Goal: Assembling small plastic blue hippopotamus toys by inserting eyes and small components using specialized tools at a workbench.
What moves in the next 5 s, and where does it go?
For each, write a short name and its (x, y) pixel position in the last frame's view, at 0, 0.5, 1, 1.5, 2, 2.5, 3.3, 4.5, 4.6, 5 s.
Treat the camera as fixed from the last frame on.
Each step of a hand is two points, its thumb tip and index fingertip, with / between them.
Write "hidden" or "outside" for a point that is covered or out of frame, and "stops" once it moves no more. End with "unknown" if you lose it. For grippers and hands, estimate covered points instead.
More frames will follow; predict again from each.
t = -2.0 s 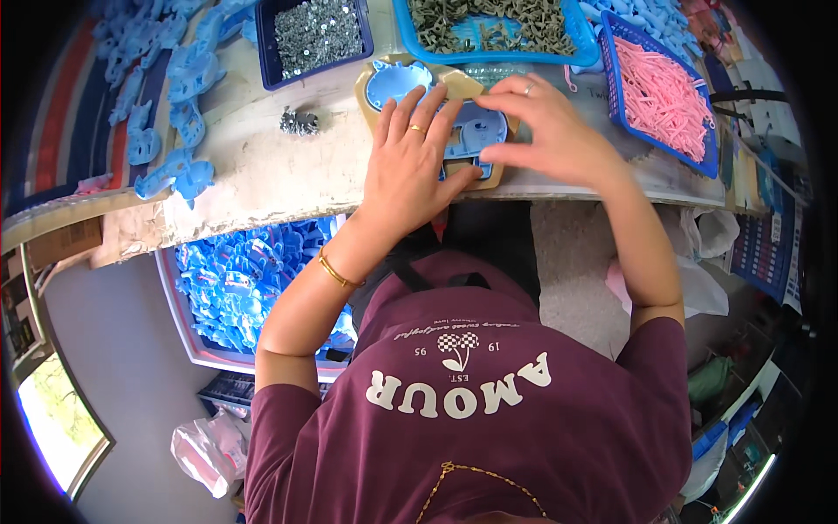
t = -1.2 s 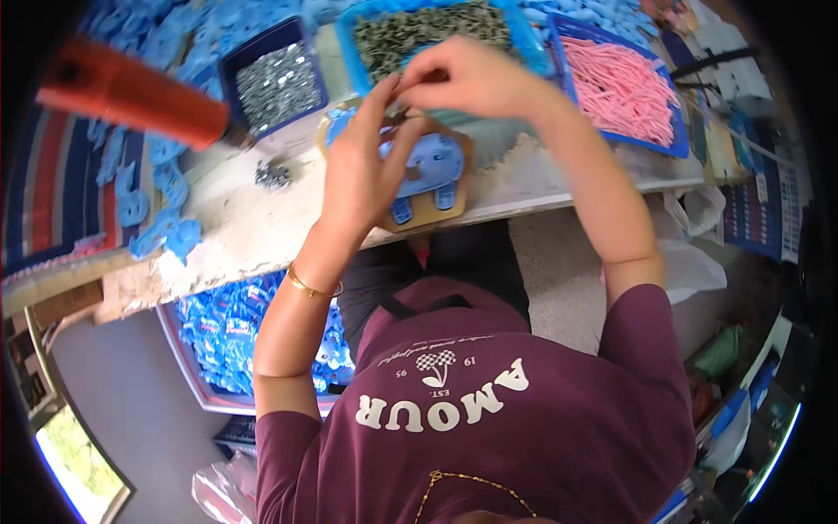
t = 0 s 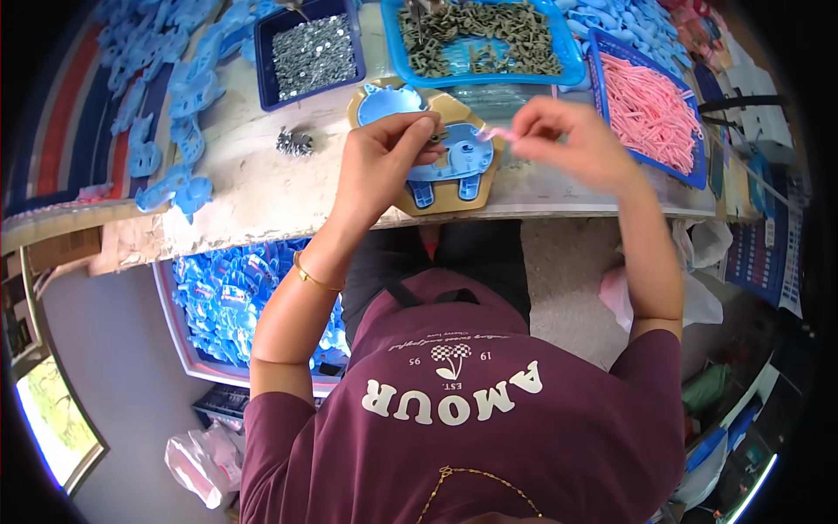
small olive plastic piece: (437, 135) (433, 143) (427, 157) (410, 158) hidden hidden (411, 159) stops
pink plastic lever: (496, 134) (455, 142) (444, 153) (424, 154) (436, 153) stops
orange electric screwdriver: (170, 39) (170, 39) hidden hidden hidden hidden (285, 1) outside outside (399, 32)
left hand: (427, 120)/(436, 118) (427, 123)/(437, 124) (423, 135)/(434, 135) (384, 147)/(385, 135) (419, 183)/(419, 161) (412, 178)/(416, 157) (341, 76)/(321, 77) (432, 114)/(412, 103) (438, 118)/(417, 107) (440, 131)/(417, 120)
right hand: (516, 150)/(517, 142) (467, 153)/(473, 149) (449, 156)/(446, 144) (431, 154)/(435, 146) (458, 149)/(459, 139) (466, 150)/(471, 144) outside outside outside outside

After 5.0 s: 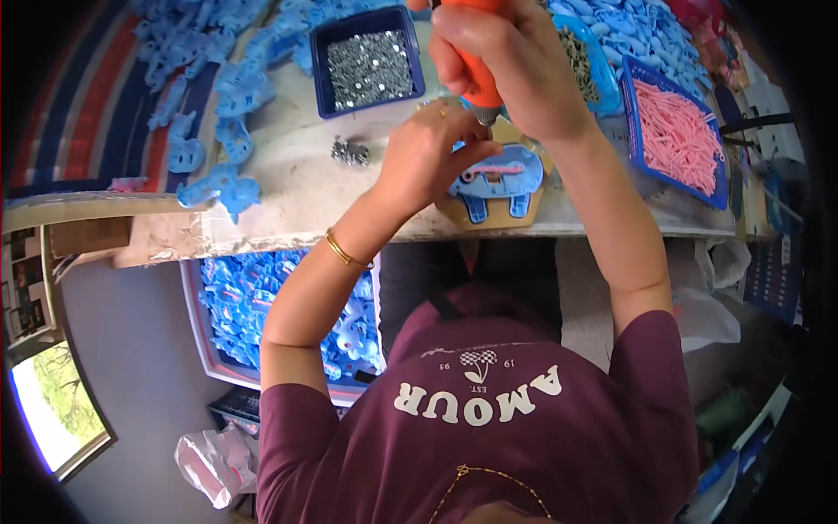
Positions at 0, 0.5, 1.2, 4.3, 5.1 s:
blue hippo body shell: (495, 168) (495, 168) (495, 168) (459, 209) hidden
pink plastic lever: (495, 169) (495, 169) (495, 169) (456, 211) hidden
orange electric screwdriver: (479, 59) (502, 90) (552, 91) outside outside
left hand: (495, 151)/(474, 140) (507, 166)/(489, 153) (508, 199)/(508, 167) (388, 249)/(391, 238) (397, 259)/(401, 225)
right hand: (428, 15)/(413, 12) (467, 39)/(442, 33) (501, 87)/(511, 65) outside (611, 26)/(605, 21)

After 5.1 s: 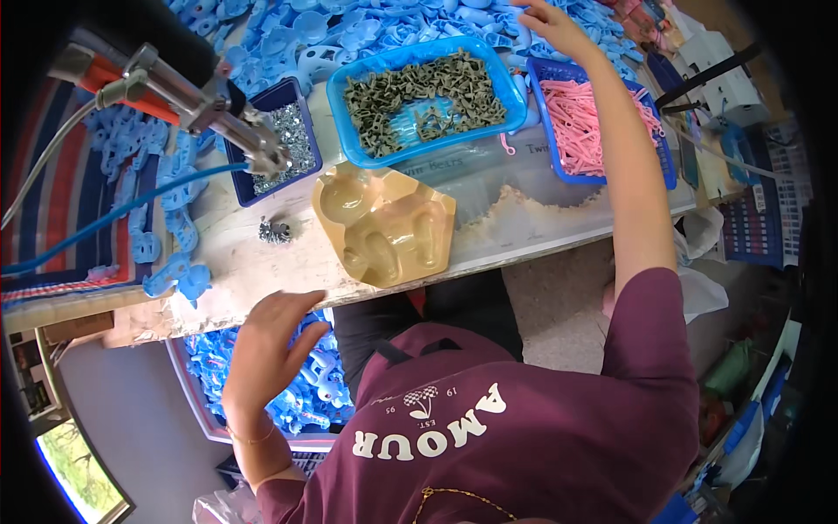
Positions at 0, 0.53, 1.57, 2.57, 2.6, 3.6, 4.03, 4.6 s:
blue hippo body shell: (177, 276) (177, 276) (177, 276) (177, 276) (177, 276) (217, 317) (386, 190) (393, 221)
blue hippo leg piece: hidden (479, 201) (400, 257) (377, 246) (376, 246) (379, 263) stops
blue hippo leg piece: hidden hidden hidden (431, 236) (431, 234) (423, 253) stops
left hand: (322, 328)/(319, 297) (463, 224)/(476, 178) (409, 291)/(417, 260) (398, 274)/(394, 246) (398, 274)/(394, 245) (207, 358)/(201, 322) (325, 280)/(290, 233) (408, 257)/(384, 206)
right hand: (515, 26)/(509, 22) (490, 201)/(488, 192) (438, 19)/(434, 9) (433, 222)/(425, 201) (432, 229)/(427, 207) (366, 254)/(343, 210) (431, 231)/(405, 217) (451, 232)/(425, 186)

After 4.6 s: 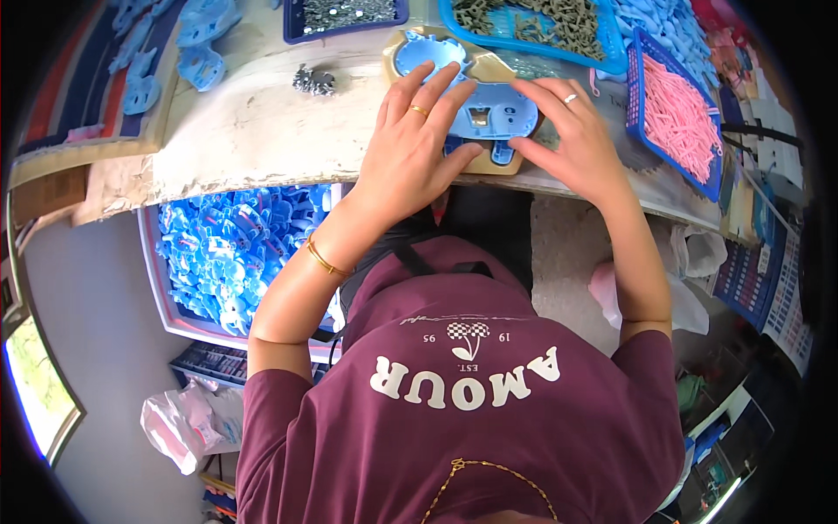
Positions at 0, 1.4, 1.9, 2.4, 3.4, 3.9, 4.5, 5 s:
small olive plastic piece: hidden (522, 86) (506, 108) (487, 96) (487, 110) (482, 111) (446, 113) hidden
pink plastic lever: hidden hidden hidden (616, 66) (501, 114) (491, 111) (451, 114) (472, 112)
left hand: (473, 149)/(473, 85) (509, 100)/(516, 79) (497, 119)/(498, 108) (472, 82)/(475, 87) (481, 87)/(478, 93) (477, 86)/(476, 96) (431, 121)/(432, 103) (447, 149)/(450, 121)
right hand: (521, 142)/(516, 85) (523, 95)/(502, 89) (663, 100)/(666, 92) (630, 87)/(625, 77) (513, 136)/(527, 120) (496, 122)/(492, 109) (458, 112)/(465, 102) (498, 119)/(503, 113)

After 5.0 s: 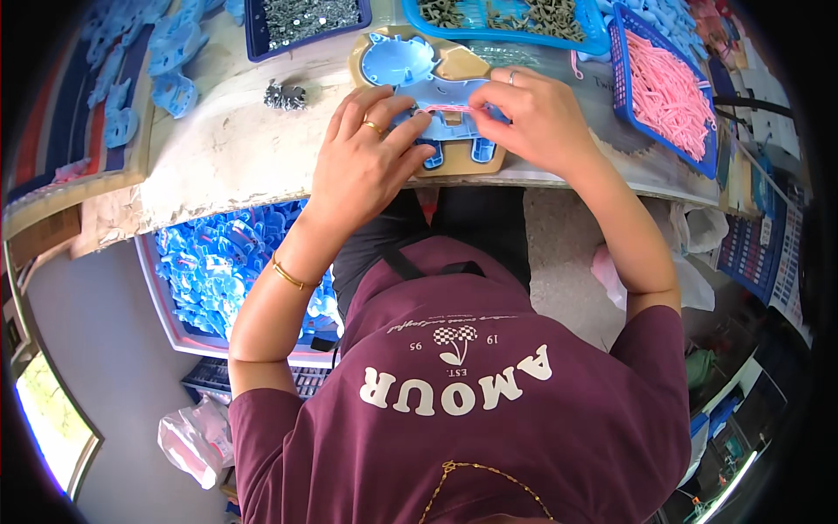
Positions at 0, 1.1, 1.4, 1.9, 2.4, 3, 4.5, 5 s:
orange electric screwdriver: hidden outside outside outside (453, 2) (473, 11) (529, 25) (490, 12)
left hand: (427, 149)/(426, 120) (328, 17)/(317, 12) (352, 10)/(343, 2) (416, 57)/(399, 46) (449, 85)/(431, 72) (455, 92)/(440, 78) (472, 136)/(464, 110) (473, 137)/(467, 107)

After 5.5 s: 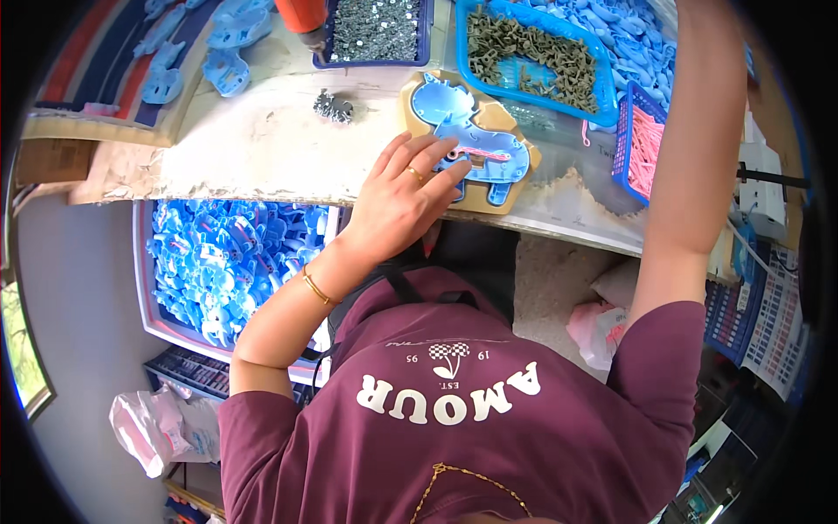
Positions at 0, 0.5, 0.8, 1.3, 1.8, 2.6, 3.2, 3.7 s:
pink plastic lever: (482, 153) (482, 153) (482, 153) (464, 153) hidden hidden hidden hidden
pneumatic screwdriver with blue hose: hidden (524, 63) (503, 79) hidden hidden outside hidden hidden
blue hippo leg piece: (457, 191) (441, 196) (431, 198) (412, 204) hidden hidden hidden hidden
blue hippo leg piece: (498, 193) (498, 193) (498, 193) (477, 204) hidden hidden hidden hidden
blue hippo leg piece: hidden hidden hidden hidden hidden (519, 164) (467, 164) (448, 165)
left hand: (449, 193)/(465, 166) (462, 191)/(463, 160) (459, 188)/(461, 160) (410, 192)/(413, 179) (237, 265)/(230, 227) (508, 208)/(536, 177) (460, 206)/(477, 179) (449, 202)/(458, 177)

